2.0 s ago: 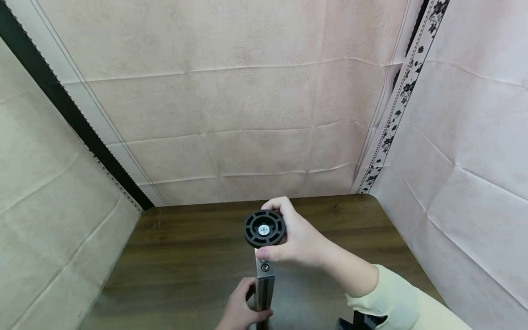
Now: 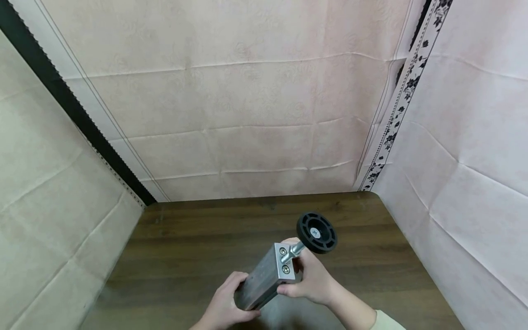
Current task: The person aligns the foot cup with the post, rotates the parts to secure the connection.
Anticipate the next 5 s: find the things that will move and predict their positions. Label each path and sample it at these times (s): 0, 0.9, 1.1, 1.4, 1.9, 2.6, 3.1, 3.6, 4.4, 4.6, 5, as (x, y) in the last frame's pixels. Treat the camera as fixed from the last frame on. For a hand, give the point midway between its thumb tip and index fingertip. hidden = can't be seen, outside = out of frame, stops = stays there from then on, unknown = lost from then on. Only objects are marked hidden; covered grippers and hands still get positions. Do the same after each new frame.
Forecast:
silver aluminium post: (264, 280) (269, 275) (266, 273) (260, 273) (252, 274) (233, 280) (229, 279) (225, 279) stops
black foot cup with threaded stem: (313, 237) (333, 232) (332, 233) (326, 238) (321, 241) (320, 254) (322, 258) (322, 261) (321, 266) stops
left hand: (257, 296) (260, 289) (255, 287) (249, 286) (240, 286) (230, 285) stops
right hand: (273, 267) (284, 261) (283, 260) (279, 263) (294, 263) (320, 260) (324, 262) (323, 264) (323, 273) stops

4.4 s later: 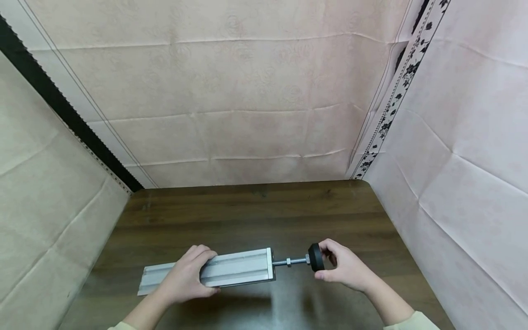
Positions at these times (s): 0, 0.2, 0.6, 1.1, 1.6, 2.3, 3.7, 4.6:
right hand: (314, 265) (313, 265) (313, 265) (318, 255) (318, 261) stops

